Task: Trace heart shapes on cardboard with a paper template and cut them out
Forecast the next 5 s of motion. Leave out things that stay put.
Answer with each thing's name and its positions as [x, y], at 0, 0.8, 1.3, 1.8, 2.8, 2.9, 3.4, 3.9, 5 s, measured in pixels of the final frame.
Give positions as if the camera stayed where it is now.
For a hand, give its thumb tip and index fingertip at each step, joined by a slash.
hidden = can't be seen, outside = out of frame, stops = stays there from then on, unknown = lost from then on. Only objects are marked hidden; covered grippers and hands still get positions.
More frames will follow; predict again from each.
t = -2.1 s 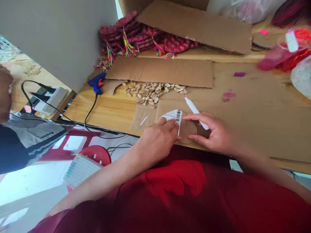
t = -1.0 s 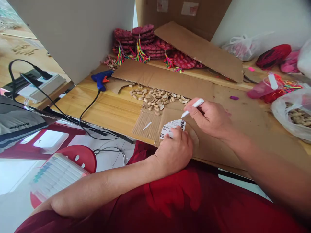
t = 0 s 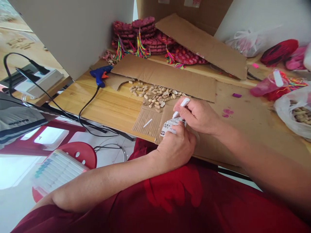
white marker pen: [181, 108] [169, 112] [156, 124] [155, 125] [154, 127] [156, 124] [168, 109] [185, 106] [193, 108]
heart-shaped cardboard template with white label: [179, 131] [174, 130] [166, 134] [165, 135] [165, 135] [165, 135] [178, 132] [179, 131] [180, 131]
right hand: [175, 107]/[176, 112] [162, 112]/[166, 117] [151, 126]/[157, 130] [149, 128]/[155, 131] [149, 131]/[154, 133] [150, 128]/[154, 130] [163, 110]/[166, 115] [180, 107]/[181, 112] [189, 107]/[190, 112]

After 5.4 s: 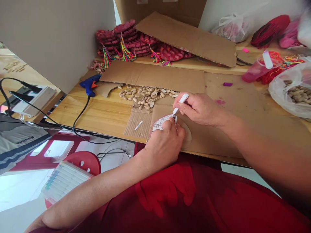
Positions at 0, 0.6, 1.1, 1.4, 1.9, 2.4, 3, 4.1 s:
white marker pen: [180, 104] [196, 113] [190, 109] [179, 105] [202, 120] [202, 122] [201, 125] [209, 137]
left hand: [175, 136]/[176, 127] [175, 136]/[176, 126] [175, 137]/[177, 126] [174, 137]/[177, 126] [175, 135]/[178, 128] [173, 134]/[179, 130] [174, 135]/[180, 130] [175, 132]/[178, 133]
right hand: [175, 105]/[177, 109] [189, 114]/[191, 119] [185, 110]/[186, 114] [175, 104]/[177, 109] [195, 121]/[195, 125] [195, 124]/[196, 128] [195, 126]/[196, 129] [202, 138]/[200, 141]

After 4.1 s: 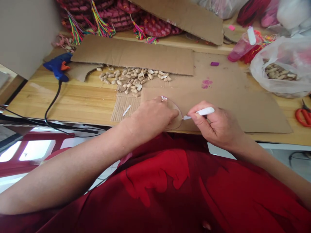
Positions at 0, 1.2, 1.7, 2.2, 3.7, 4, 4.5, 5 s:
white marker pen: [199, 113] [197, 113] [190, 125] [178, 127] [172, 126] [173, 127] [170, 127] [165, 129]
heart-shaped cardboard template with white label: [163, 111] [163, 111] [167, 113] [169, 115] hidden hidden hidden hidden
right hand: [192, 114]/[190, 119] [190, 114]/[190, 119] [183, 127]/[182, 131] [172, 130]/[173, 134] [164, 130]/[165, 132] [165, 131]/[166, 133] [164, 130]/[166, 132] [158, 132]/[159, 133]

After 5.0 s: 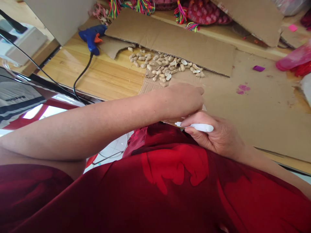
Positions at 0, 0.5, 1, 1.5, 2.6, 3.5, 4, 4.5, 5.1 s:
white marker pen: [195, 126] [202, 127] [191, 126] [183, 126] [181, 126] [181, 121] [180, 122] [181, 125] [190, 127]
heart-shaped cardboard template with white label: hidden [189, 115] [189, 113] [185, 111] hidden [180, 112] [179, 110] [182, 110] [187, 110]
left hand: [187, 112]/[189, 114] [187, 112]/[193, 116] [194, 113]/[193, 107] [191, 111]/[192, 116] unknown
right hand: [187, 128]/[186, 129] [193, 129]/[193, 131] [181, 129]/[182, 130] [173, 129]/[174, 130] [172, 126]/[173, 128] [172, 122]/[173, 124] [172, 124]/[174, 126] [173, 128]/[174, 128] [181, 130]/[182, 130]

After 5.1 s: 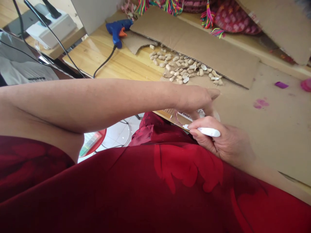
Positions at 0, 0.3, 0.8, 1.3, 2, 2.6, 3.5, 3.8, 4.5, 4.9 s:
white marker pen: [202, 130] [211, 132] [217, 130] [234, 131] [298, 130] [271, 141] [267, 124] [281, 126] [245, 118] [258, 111]
heart-shaped cardboard template with white label: [198, 114] [197, 115] [195, 114] [196, 114] [200, 113] [200, 110] [226, 128] [228, 128] [226, 126] [236, 119]
left hand: [199, 120]/[208, 120] [197, 119]/[209, 119] [195, 118]/[207, 119] [193, 117]/[207, 118] [198, 115]/[215, 105] [180, 126]/[208, 86] [209, 122]/[217, 128] [232, 101]/[245, 109] [205, 111]/[219, 104] [203, 114]/[224, 103]
right hand: [192, 131]/[192, 132] [201, 133]/[200, 132] [211, 130]/[208, 132] [225, 130]/[218, 130] [271, 136]/[267, 130] [242, 148]/[251, 139] [241, 136]/[247, 122] [245, 135]/[254, 125] [219, 140]/[232, 122] [213, 129]/[237, 113]

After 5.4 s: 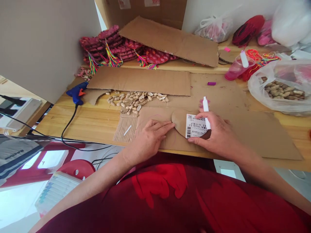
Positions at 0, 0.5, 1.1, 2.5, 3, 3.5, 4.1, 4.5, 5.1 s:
white marker pen: [207, 113] [204, 113] [207, 113] [204, 113] [204, 113] [203, 112] [245, 181] [238, 151] [231, 122]
left hand: [163, 135]/[176, 125] [161, 134]/[176, 125] [161, 134]/[175, 127] [162, 131]/[178, 123] [162, 136]/[178, 129] [165, 135]/[179, 129] [180, 140]/[188, 139] [179, 136]/[189, 132] [180, 136]/[190, 132]
right hand: [189, 137]/[196, 118] [189, 138]/[195, 118] [189, 138]/[196, 118] [189, 138]/[194, 118] [188, 138]/[194, 118] [187, 138]/[194, 119] outside/[217, 177] unknown

